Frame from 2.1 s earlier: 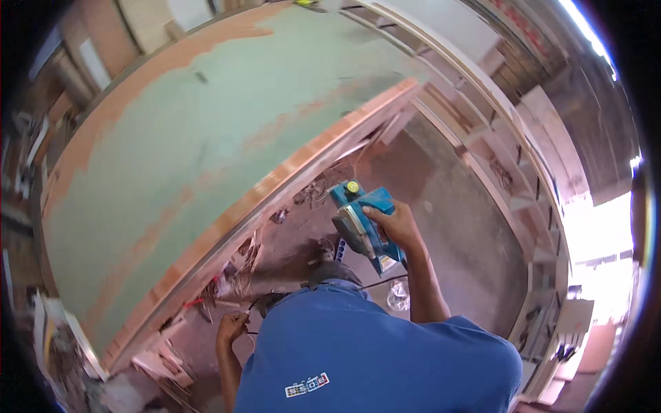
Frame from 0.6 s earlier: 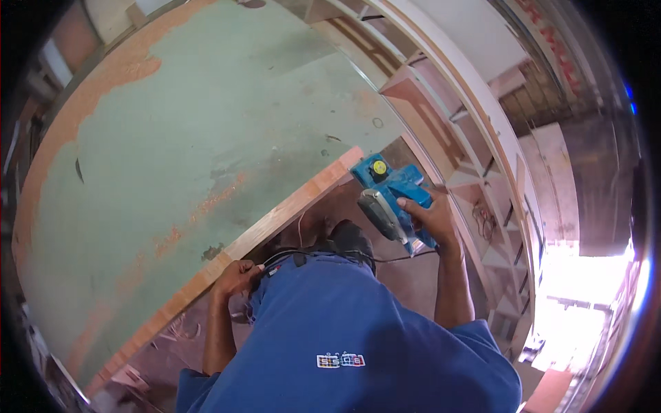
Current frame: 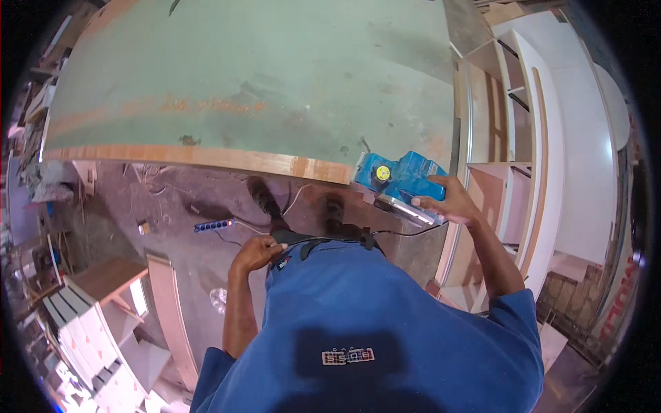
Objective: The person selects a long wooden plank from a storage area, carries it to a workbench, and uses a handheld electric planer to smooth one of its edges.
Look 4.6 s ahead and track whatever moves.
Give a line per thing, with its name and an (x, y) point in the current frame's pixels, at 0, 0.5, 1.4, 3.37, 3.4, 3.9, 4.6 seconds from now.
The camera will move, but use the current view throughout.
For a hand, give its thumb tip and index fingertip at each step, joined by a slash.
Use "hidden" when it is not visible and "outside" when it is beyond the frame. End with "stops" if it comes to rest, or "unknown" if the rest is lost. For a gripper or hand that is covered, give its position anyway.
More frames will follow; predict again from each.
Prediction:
blue electric hand planer: (403, 186) (386, 182) hidden (87, 147) (87, 147) (138, 150) (309, 173)
black power cord: (325, 239) (328, 232) (290, 235) (170, 258) (169, 243) (194, 215) (289, 233)
left hand: (283, 248)/(273, 257) (292, 251)/(282, 263) (252, 267)/(251, 279) (176, 278)/(186, 287) (176, 280)/(186, 289) (189, 288)/(198, 296) (245, 275)/(245, 285)
right hand: (416, 204)/(422, 191) (401, 201)/(402, 181) unknown

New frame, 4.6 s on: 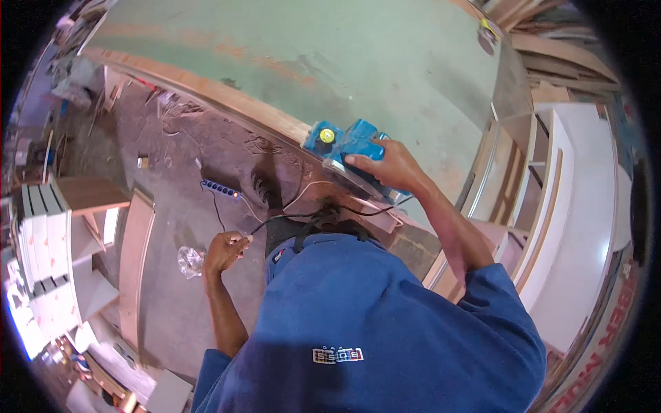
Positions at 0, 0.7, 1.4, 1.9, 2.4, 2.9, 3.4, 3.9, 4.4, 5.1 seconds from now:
blue electric hand planer: (353, 155) (393, 188) (289, 120) (211, 84) (156, 66) (129, 56) (117, 53) (102, 47) (90, 45) (81, 43)
black power cord: (310, 215) (322, 231) (281, 205) (210, 169) (171, 145) (143, 126) (117, 107) (107, 96) (103, 94) (105, 80)
left hand: (250, 237)/(246, 248) (275, 242)/(265, 251) (227, 231)/(221, 239) (176, 208)/(169, 216) (145, 196)/(140, 207) (122, 170)/(119, 182) (96, 141)/(92, 152) (86, 127)/(86, 137) (85, 126)/(85, 135) (86, 117)/(86, 125)
right hand: (350, 160)/(368, 154) (401, 202)/(416, 185) (282, 122)/(309, 118) (196, 79)/(234, 70) (144, 57)/(162, 59) (120, 52)/(134, 51) (110, 49)/(122, 47) (94, 46)/(107, 43) (85, 42)/(92, 42) (76, 42)/(82, 40)

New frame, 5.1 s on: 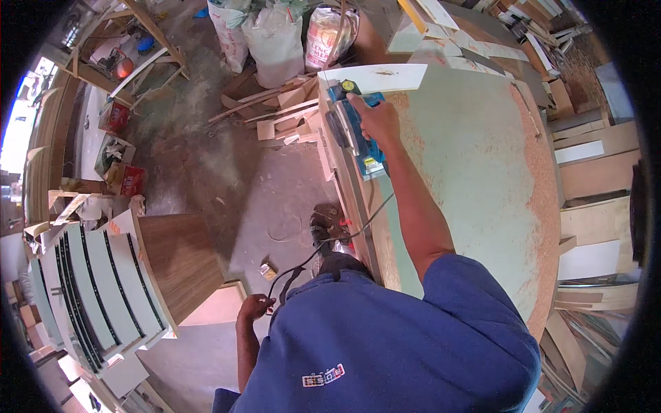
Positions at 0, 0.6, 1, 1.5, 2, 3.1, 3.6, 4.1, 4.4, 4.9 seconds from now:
blue electric hand planer: (356, 126) (345, 99) (426, 268) outside (312, 398) outside outside outside outside outside
long wooden plank: (375, 212) (375, 212) (375, 212) (375, 212) (375, 212) (375, 212) (415, 397) (417, 403) (419, 396) outside
black power cord: (325, 242) (318, 224) (365, 314) (302, 411) (296, 383) outside outside outside hidden hidden
left hand: (276, 300)/(269, 306) (269, 286)/(263, 289) (259, 260)/(253, 256) (371, 263)/(388, 246) unknown
right hand: (350, 98)/(364, 120) (337, 68)/(353, 94) (444, 255)/(441, 262) outside (321, 407)/(313, 406) outside outside outside outside outside

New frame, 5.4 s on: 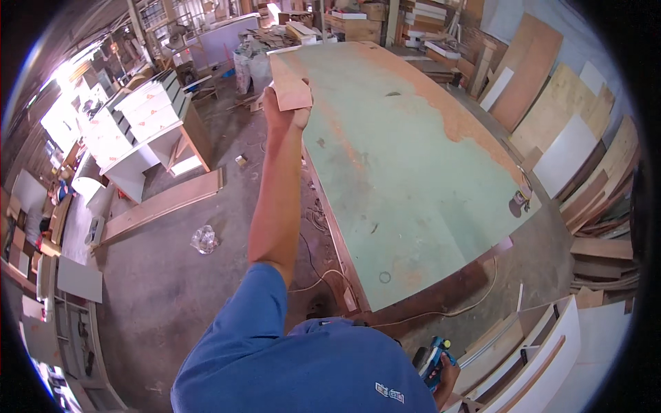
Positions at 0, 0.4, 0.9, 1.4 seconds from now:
blue electric hand planer: (434, 361) (426, 352) stops
long wooden plank: (287, 83) (283, 81) (275, 86) (270, 87)
left hand: (269, 84)/(291, 71) (266, 80)/(281, 70) (260, 84)/(276, 75) (257, 86)/(272, 75)
right hand: (445, 353)/(442, 359) (433, 349)/(432, 356) (430, 347)/(428, 353) (428, 347)/(427, 354)

